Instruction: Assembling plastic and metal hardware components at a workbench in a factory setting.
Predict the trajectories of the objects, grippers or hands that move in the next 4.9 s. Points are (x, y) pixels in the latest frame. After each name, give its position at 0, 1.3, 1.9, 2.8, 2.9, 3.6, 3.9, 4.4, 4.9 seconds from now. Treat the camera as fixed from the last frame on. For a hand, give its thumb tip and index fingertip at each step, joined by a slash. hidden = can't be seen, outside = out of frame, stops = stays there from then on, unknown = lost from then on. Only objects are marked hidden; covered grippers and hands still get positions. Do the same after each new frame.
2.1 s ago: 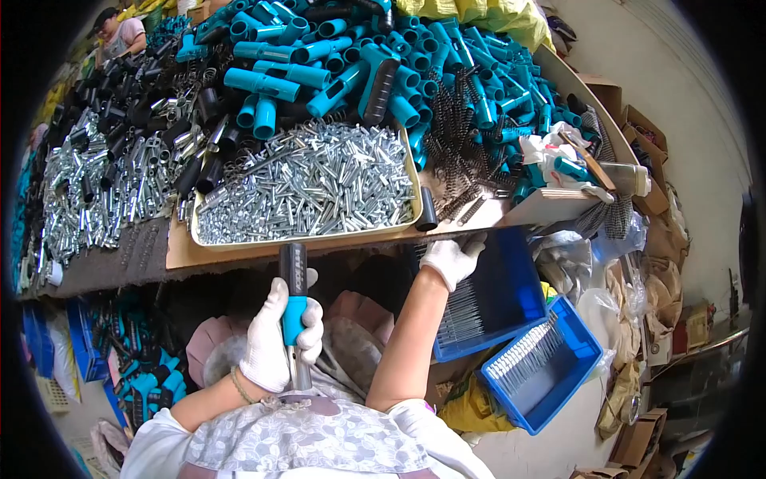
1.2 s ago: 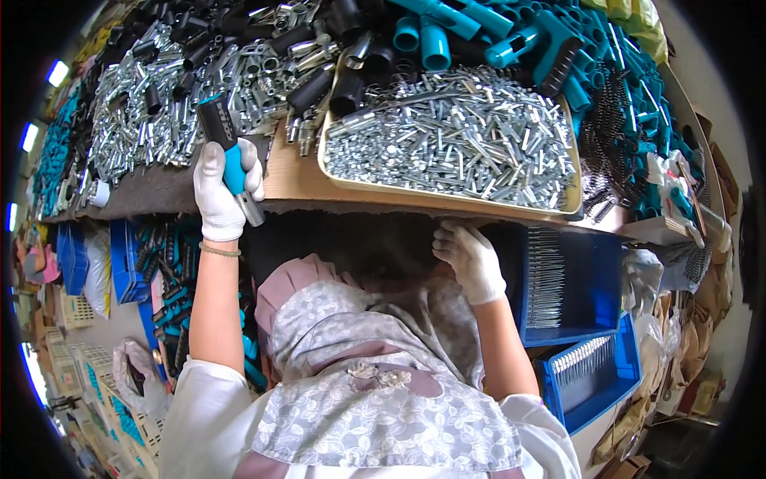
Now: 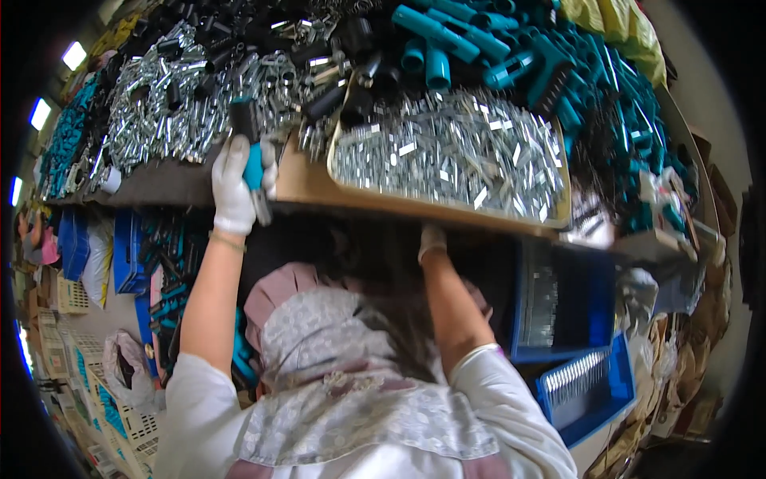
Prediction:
teal barrel with black grip and metal tip: (250, 156) (221, 175) (210, 221) (304, 319) (309, 316) (310, 255) (333, 241) (354, 222) (352, 220)
narrow black coil spring: hidden hidden hidden (360, 301) (368, 267) hidden hidden hidden (385, 195)
left hand: (237, 138)/(261, 147) (190, 176)/(235, 158) (185, 223)/(193, 190) (315, 345)/(313, 294) (322, 347)/(316, 288) (320, 286)/(319, 222) (351, 276)/(346, 209) (371, 257)/(359, 198) (367, 249)/(355, 200)
right hand: (429, 215)/(426, 213) (375, 294)/(379, 293) (330, 164)/(330, 167) (394, 285)/(378, 292) (396, 270)/(388, 267) (359, 220)/(358, 215) (376, 189)/(378, 183) (417, 150)/(398, 126) (536, 51)/(543, 53)

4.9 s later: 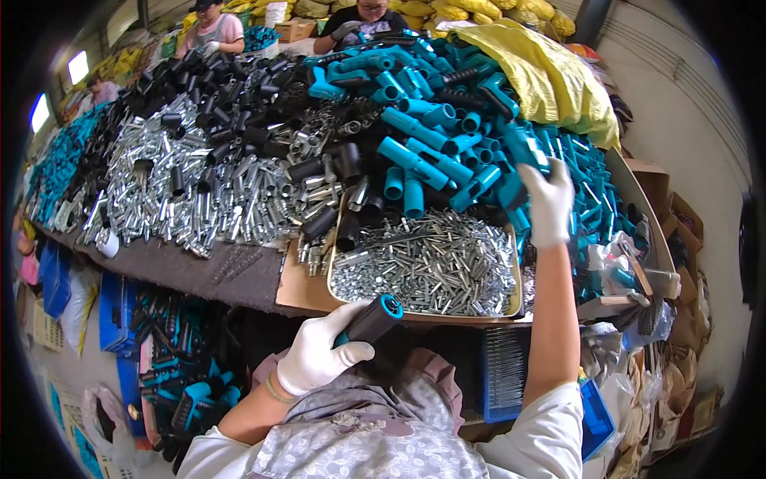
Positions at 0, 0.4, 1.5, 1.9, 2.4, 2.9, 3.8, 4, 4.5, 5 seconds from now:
teal barrel with black grip and metal tip: (364, 326) (333, 348) (340, 373) (305, 352) (293, 354) (302, 369) (390, 355) (386, 348) (365, 359) (365, 368)
narrow black coil spring: (391, 307) (385, 326) hidden hidden hidden hidden hidden hidden hidden hidden
teal pistol-grip handle: (527, 153) (447, 337) (412, 385) (373, 325) (341, 339) (357, 359) (401, 409) (405, 403) (450, 370) (426, 368)
short metal nozzle fitting: hidden hidden hidden hidden hidden hidden (353, 258) (344, 260) (313, 334) (314, 347)
left hand: (378, 352)/(365, 306) (344, 375)/(344, 323) (325, 389)/(336, 350) (317, 367)/(308, 346) (315, 357)/(305, 345) (328, 378)/(322, 360) (352, 262)/(349, 252) (345, 261)/(348, 253) (323, 327)/(321, 324) (309, 366)/(310, 321)
right hand: (523, 165)/(529, 162) (455, 338)/(442, 312) (393, 352)/(375, 349) (397, 364)/(396, 335) (388, 369)/(372, 350) (417, 370)/(393, 355) (393, 359)/(365, 328) (372, 355)/(370, 321) (353, 364)/(352, 330) (352, 378)/(347, 360)

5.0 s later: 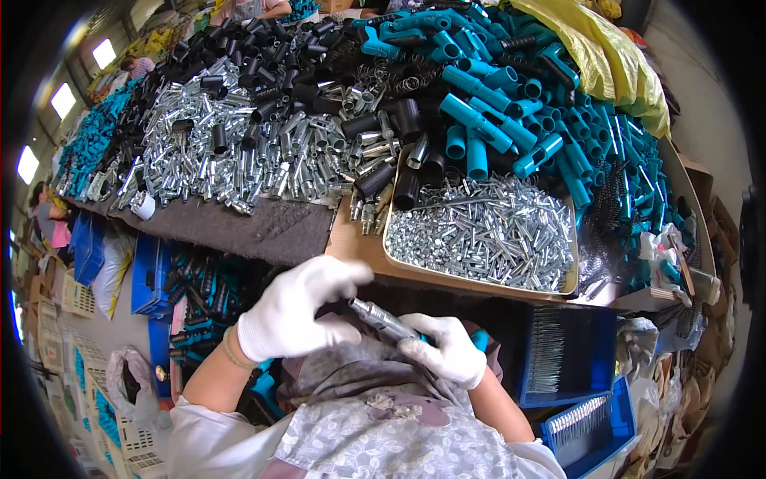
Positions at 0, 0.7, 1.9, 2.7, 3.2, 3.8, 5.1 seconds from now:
teal pistol-grip handle: (478, 341) (490, 343) (393, 349) (400, 348) hidden hidden hidden
left hand: (356, 329)/(363, 280) (359, 325)/(365, 304) (374, 369)/(383, 333) (401, 361)/(398, 339) (410, 348)/(406, 348) (411, 349)/(408, 345) (190, 370)/(187, 366)
right hand: (399, 346)/(394, 326) (394, 346)/(398, 322) (410, 310)/(406, 304) (443, 360)/(439, 355) (403, 313)/(399, 309) (400, 316)/(397, 310) (444, 331)/(434, 331)

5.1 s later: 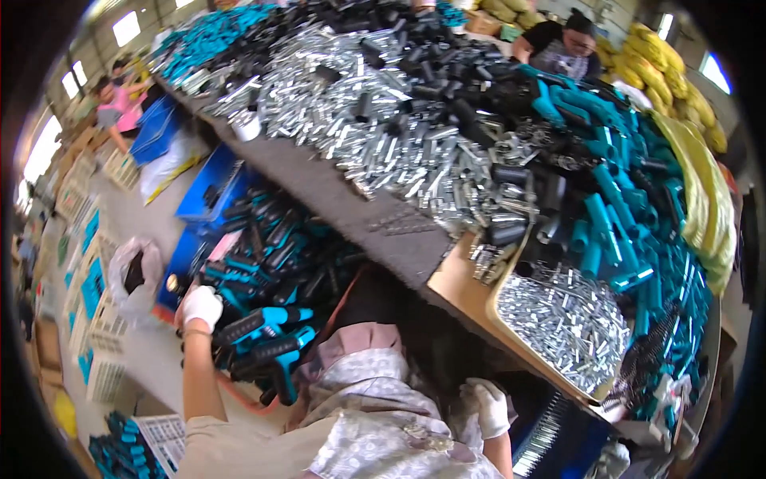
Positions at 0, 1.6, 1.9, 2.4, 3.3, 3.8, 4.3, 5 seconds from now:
slotted metal tube: hidden (454, 307) (405, 297) (362, 278) (477, 354) (454, 394) (465, 415) (465, 385)
metal valve stem: hidden (438, 296) (423, 260) (379, 288) hidden hidden hidden hidden
wide wire coil spring: hidden hidden hidden (434, 245) (469, 378) (473, 402) (476, 425) (485, 387)
left hand: (217, 298)/(214, 292) (440, 298)/(431, 285) (409, 326)/(419, 256) (385, 310)/(382, 226) (479, 340)/(474, 295) (445, 406)/(464, 387) (454, 419)/(468, 406) (450, 391)/(455, 380)
right hand: (478, 386)/(469, 381) (446, 315)/(455, 296) (422, 285)/(426, 271) (436, 251)/(447, 242) (480, 389)/(464, 380) (466, 403)/(466, 389) (490, 420)/(490, 410) (527, 448)/(528, 441)

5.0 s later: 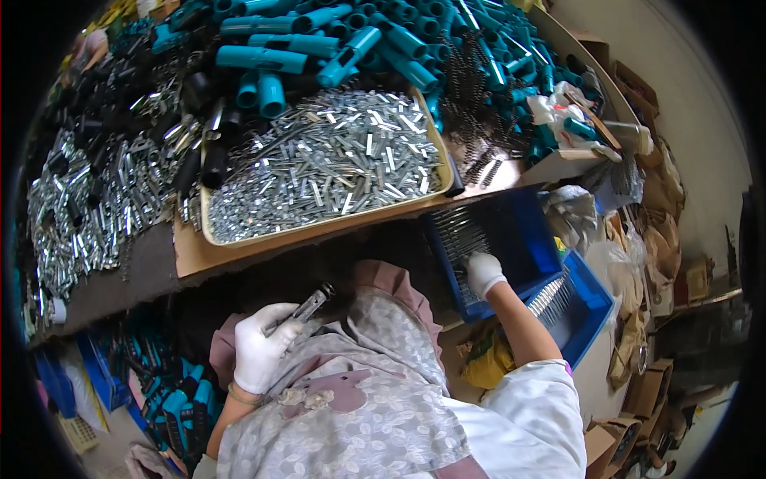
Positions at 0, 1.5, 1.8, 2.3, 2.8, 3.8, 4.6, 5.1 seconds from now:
slotted metal tube: (309, 307) (242, 307) (252, 324) (252, 327) (270, 332) (271, 329) (234, 302) (265, 315)
wide wire coil spring: (328, 289) (266, 267) (282, 298) (281, 302) (302, 309) hidden (255, 269) (293, 298)
thin metal rod with thick end: hidden (299, 304) (331, 271) (339, 268) (319, 295) hidden hidden hidden
teal slotted plastic sleeve: (261, 57) (261, 57) (261, 57) (261, 57) (261, 57) (261, 57) (256, 36) (342, 283)
left hand: (299, 327)/(298, 311) (251, 332)/(227, 300) (257, 346)/(239, 319) (254, 348)/(238, 323) (272, 349)/(258, 325) (276, 346)/(263, 321) (239, 321)/(222, 300) (265, 335)/(254, 312)
right hand: (473, 269)/(468, 263) (316, 300)/(315, 293) (354, 272)/(352, 262) (362, 268)/(359, 257) (323, 306)/(321, 292) (294, 322)/(296, 295) (254, 65)/(268, 37) (355, 310)/(334, 267)

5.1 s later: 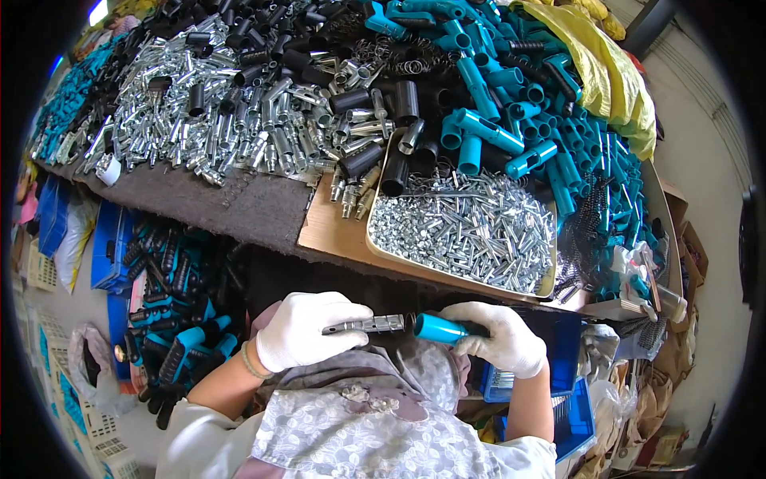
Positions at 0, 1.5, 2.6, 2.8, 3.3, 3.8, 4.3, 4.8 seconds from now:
teal slotted plastic sleeve: (449, 329) (389, 357) (371, 326) (362, 326) (379, 335) (375, 323) (368, 325) (361, 320)
left hand: (362, 339)/(366, 315) (400, 379)/(411, 339) (378, 342)/(385, 308) (373, 339)/(377, 312) (376, 356)/(386, 323) (362, 342)/(370, 310) (360, 346)/(363, 313) (351, 342)/(354, 307)
right hand: (451, 355)/(447, 313) (396, 360)/(385, 321) (400, 330)/(398, 322) (397, 331)/(396, 317) (391, 352)/(390, 330) (422, 242)/(429, 229) (408, 220)/(416, 214) (409, 213)/(412, 211)

